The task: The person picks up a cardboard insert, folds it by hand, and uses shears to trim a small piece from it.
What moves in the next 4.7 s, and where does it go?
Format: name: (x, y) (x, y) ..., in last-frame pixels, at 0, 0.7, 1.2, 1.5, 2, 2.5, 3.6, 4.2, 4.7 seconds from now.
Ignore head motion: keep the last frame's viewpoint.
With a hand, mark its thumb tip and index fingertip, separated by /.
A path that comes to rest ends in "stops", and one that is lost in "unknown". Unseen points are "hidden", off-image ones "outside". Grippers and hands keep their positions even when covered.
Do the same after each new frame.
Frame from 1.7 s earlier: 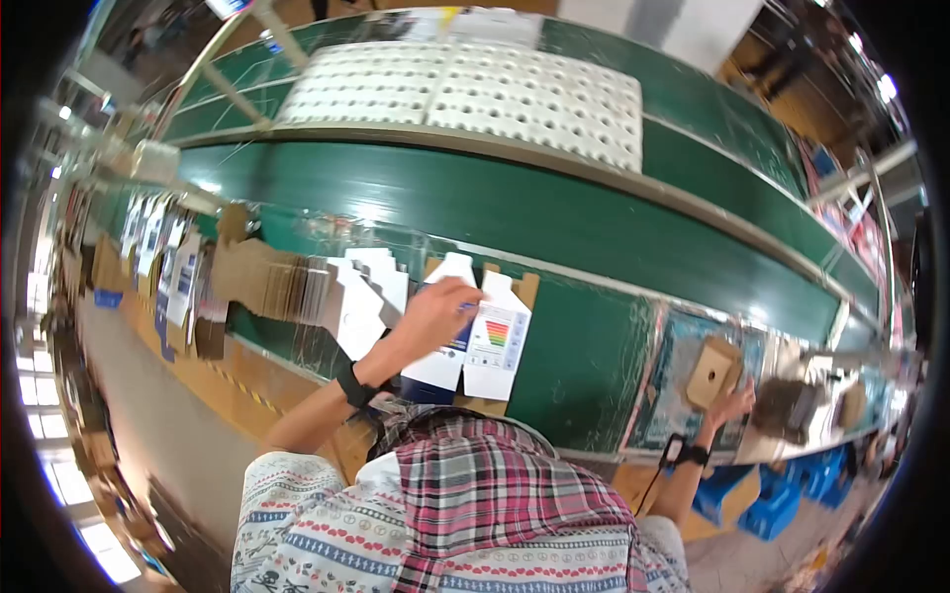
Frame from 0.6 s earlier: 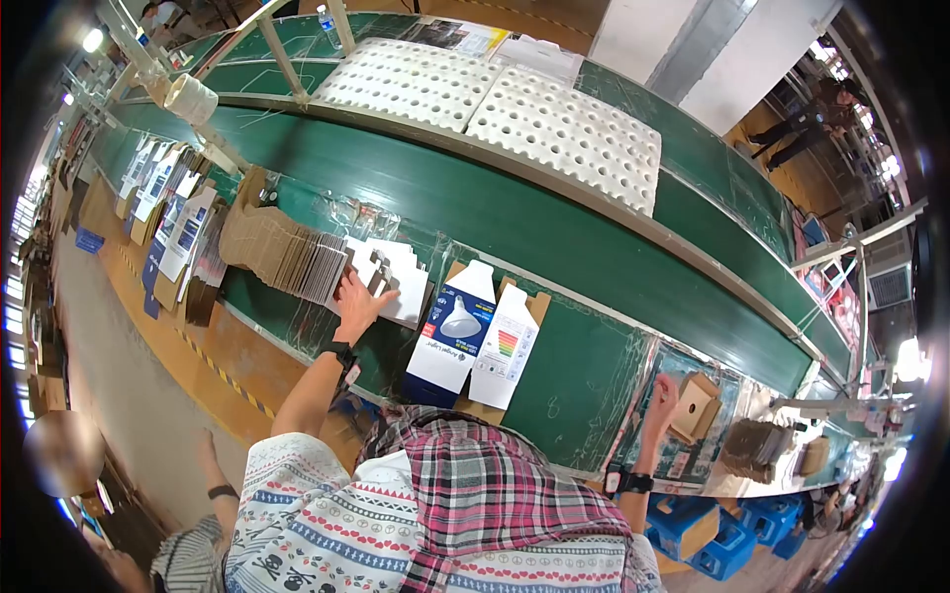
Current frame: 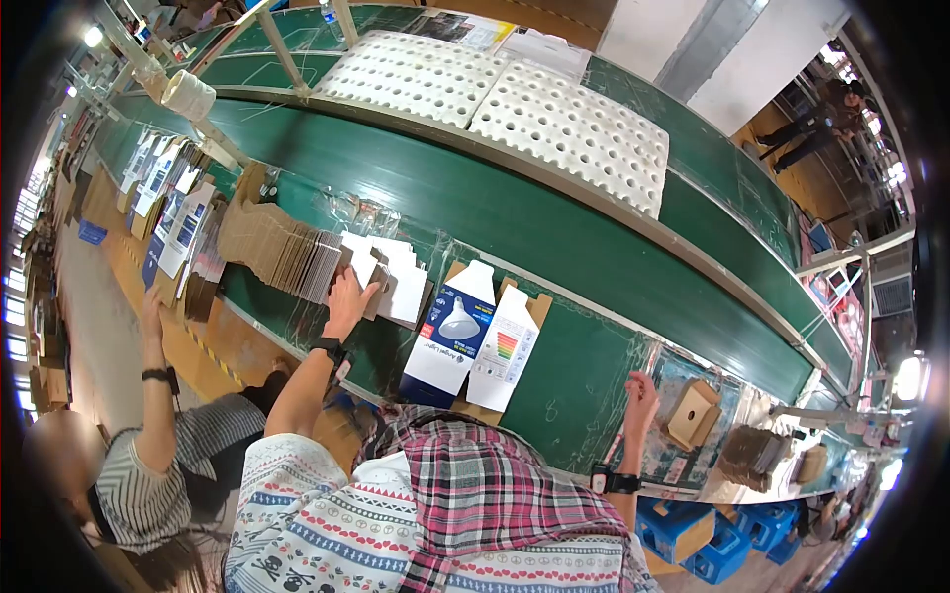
brown cardboard insert with round hole: hidden (321, 266) (459, 385) (461, 388) (471, 383) (507, 383) (645, 371) (654, 378) (596, 408)
left hand: (373, 287)/(349, 269) (305, 271)/(304, 251) (456, 361)/(477, 329) (479, 362)/(486, 331) (480, 350)/(489, 335) (505, 341)/(511, 335) (649, 338)/(646, 333) (657, 348)/(644, 342) (595, 383)/(582, 366)
right hand: (637, 382)/(633, 375) (606, 379)/(602, 372) (496, 375)/(513, 338) (490, 379)/(502, 347) (508, 368)/(507, 346) (553, 354)/(533, 346) (848, 401)/(853, 401) (876, 387)/(881, 387) (728, 348)/(707, 342)

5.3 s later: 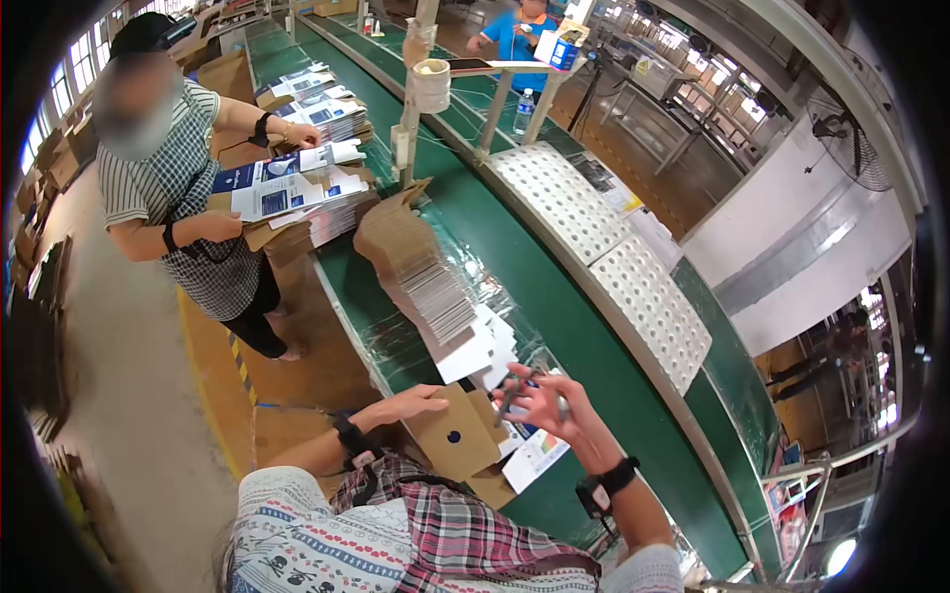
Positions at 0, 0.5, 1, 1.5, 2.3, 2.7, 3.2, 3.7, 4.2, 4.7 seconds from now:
brown cardboard insert with round hole: (456, 434) (389, 403) (266, 208) (314, 174) (319, 172) (316, 170) (315, 177) (322, 175) (302, 157) (237, 153)
metal shears: (522, 394) (439, 336) (384, 290) (306, 219) (319, 204) (325, 200) (326, 197) (401, 125) (361, 204) (344, 188)
left hand: (449, 405)/(457, 399) (370, 376)/(378, 369) (243, 207)/(266, 196) (289, 168)/(306, 171) (305, 165)/(325, 168) (305, 161)/(325, 164) (304, 163)/(323, 166) (298, 169)/(314, 168) (284, 142)/(303, 146) (220, 154)/(233, 147)
right hand: (545, 379)/(514, 368) (443, 338)/(419, 320) (385, 294)/(369, 288) (303, 217)/(295, 219) (319, 201)/(312, 202) (324, 194)/(316, 202) (329, 189)/(321, 194) (400, 116)/(392, 129) (352, 204)/(350, 210) (344, 180)/(339, 185)

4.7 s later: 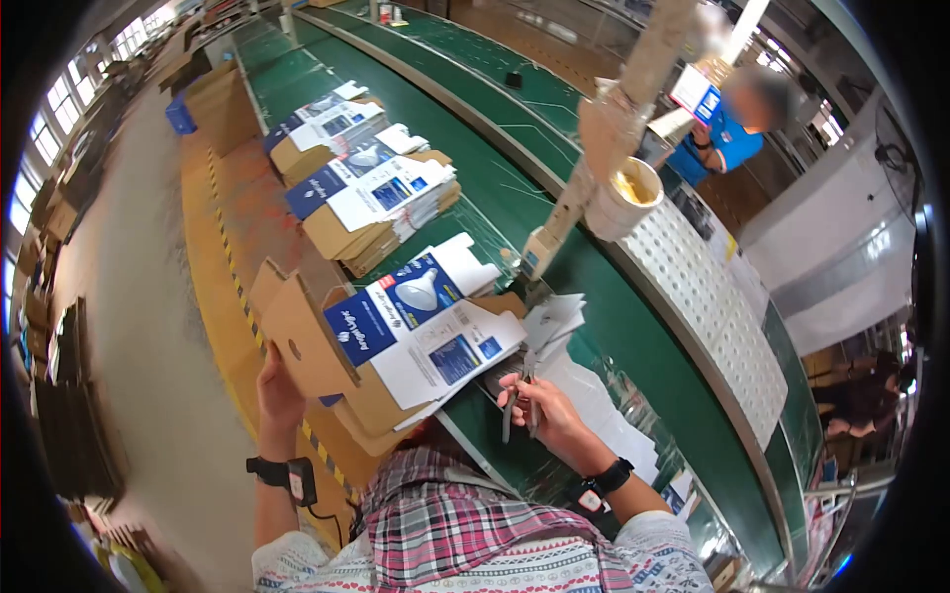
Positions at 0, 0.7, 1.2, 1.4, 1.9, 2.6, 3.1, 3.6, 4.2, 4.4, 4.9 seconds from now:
brown cardboard insert with round hole: (301, 335) (176, 272) (275, 155) (306, 138) (367, 129) (375, 140) (391, 133) stops
metal shears: (521, 393) (214, 390) (358, 211) (364, 203) (370, 190) (290, 266) (355, 188) (350, 175) (358, 172) (361, 171) (371, 170)
left hand: (271, 347)/(289, 325) (163, 289)/(168, 279) (250, 165)/(263, 164) (282, 144)/(294, 145) (343, 127)/(356, 136) (357, 132)/(369, 142) (371, 129)/(385, 138) stops
right hand: (520, 384)/(505, 382) (219, 407)/(207, 398) (358, 212)/(352, 213) (364, 202)/(357, 206) (372, 185)/(365, 189) (277, 265)/(282, 267) (359, 185)/(351, 189) (350, 171)/(342, 177) (359, 169)/(350, 174) (362, 167)/(353, 173) (372, 163)/(364, 175)

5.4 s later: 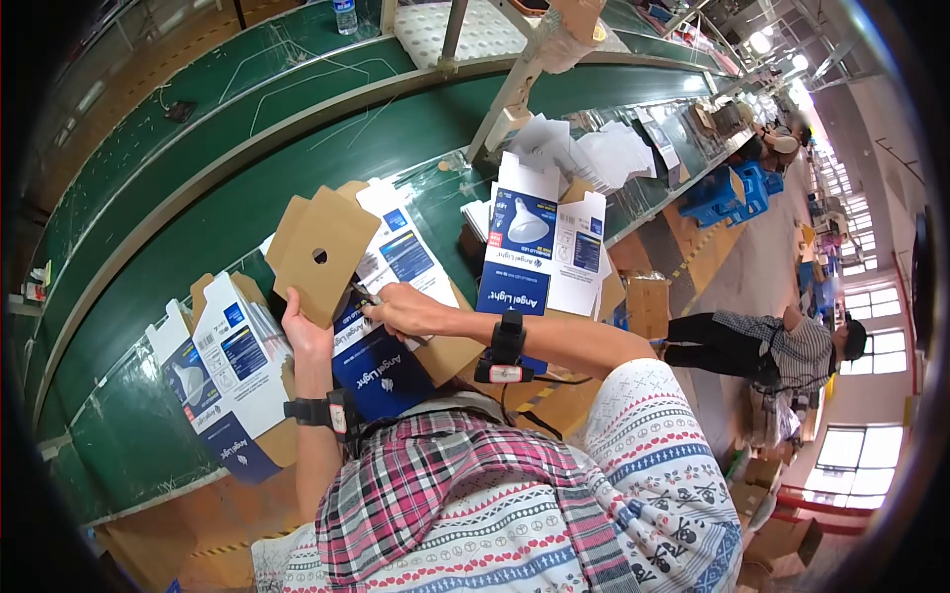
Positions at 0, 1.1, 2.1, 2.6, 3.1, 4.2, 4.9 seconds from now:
brown cardboard insert with round hole: (321, 252) (156, 384) (167, 389) (161, 357) (158, 351) (193, 289) (201, 290)
metal shears: (373, 304) (382, 348) (541, 418) (551, 394) (416, 479) (240, 391) (168, 380)
left hand: (286, 289)/(300, 273) (172, 426)/(167, 408) (162, 410)/(167, 396) (161, 387)/(169, 369) (171, 388)/(173, 372) (174, 312)/(191, 291) (173, 315)/(189, 298)
right hand: (369, 312)/(394, 326) (374, 353)/(373, 362) (525, 449)/(520, 413) (534, 398)/(539, 380) (437, 504)/(411, 481) (238, 393)/(241, 397) (166, 401)/(200, 426)

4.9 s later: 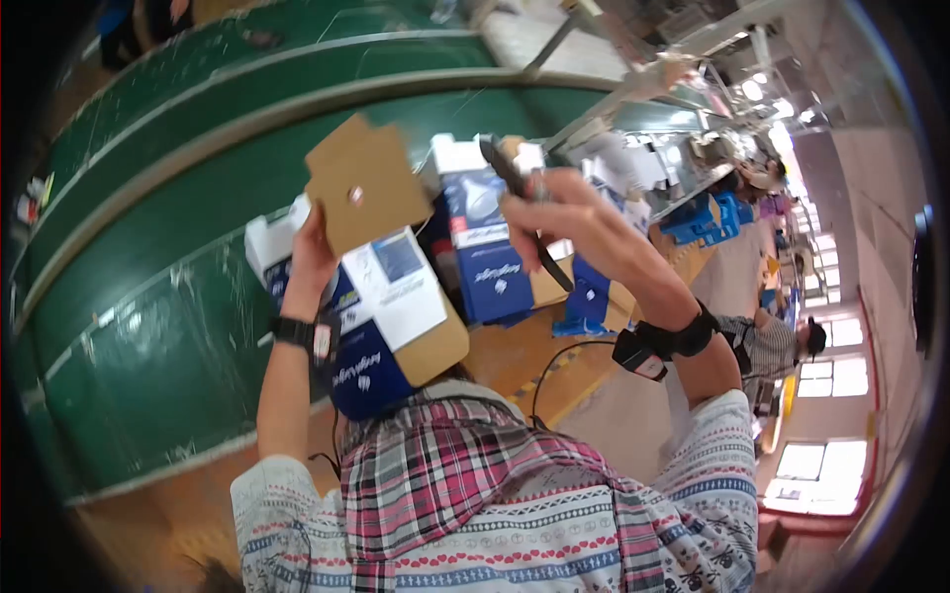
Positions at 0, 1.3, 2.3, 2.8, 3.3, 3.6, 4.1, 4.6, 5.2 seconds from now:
brown cardboard insert with round hole: (364, 185) (629, 315) (672, 229) (677, 187) (680, 153) (695, 148) (704, 136) stops
metal shears: (522, 200) (665, 396) (693, 279) (700, 241) (718, 207) (728, 184) (736, 145) (744, 117) hidden
left hand: (312, 206)/(337, 192) (622, 309)/(618, 303) (676, 224)/(665, 222) (683, 181)/(672, 178) (684, 157)/(682, 143) (702, 145)/(695, 137) (710, 128)/(700, 125) stops
right hand: (502, 224)/(521, 258) (667, 393)/(658, 389) (694, 276)/(687, 277) (704, 236)/(698, 234) (723, 205)/(718, 204) (731, 182)/(727, 181) (740, 144)/(737, 143) (744, 117)/(744, 115) (733, 113)/(734, 111)

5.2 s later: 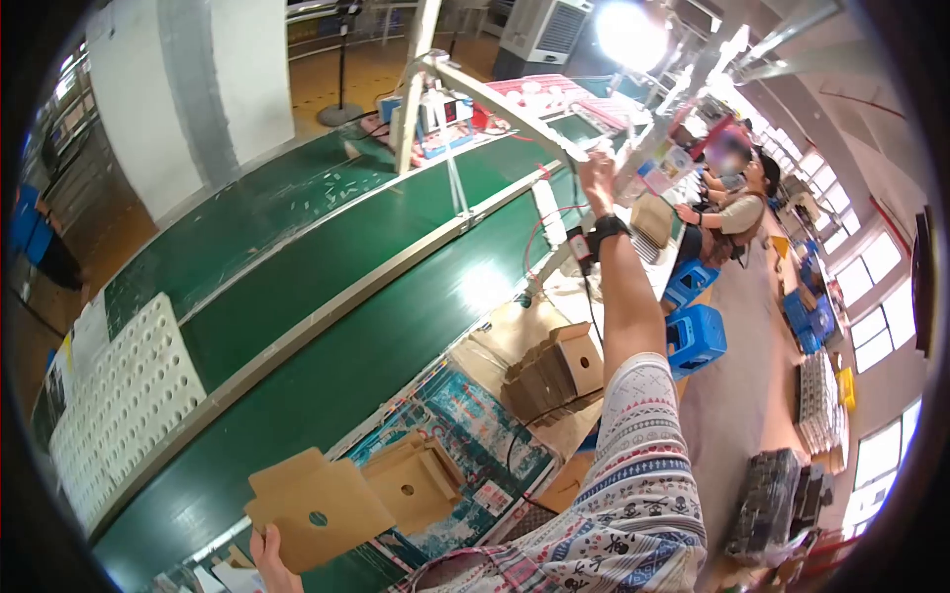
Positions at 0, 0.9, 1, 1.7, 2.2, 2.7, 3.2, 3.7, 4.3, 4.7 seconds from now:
brown cardboard insert with round hole: (318, 510) outside outside outside outside outside outside outside outside outside
left hand: (271, 530)/(271, 516) outside outside outside outside outside unknown
right hand: (586, 162)/(589, 153) outside outside outside outside outside outside outside outside outside

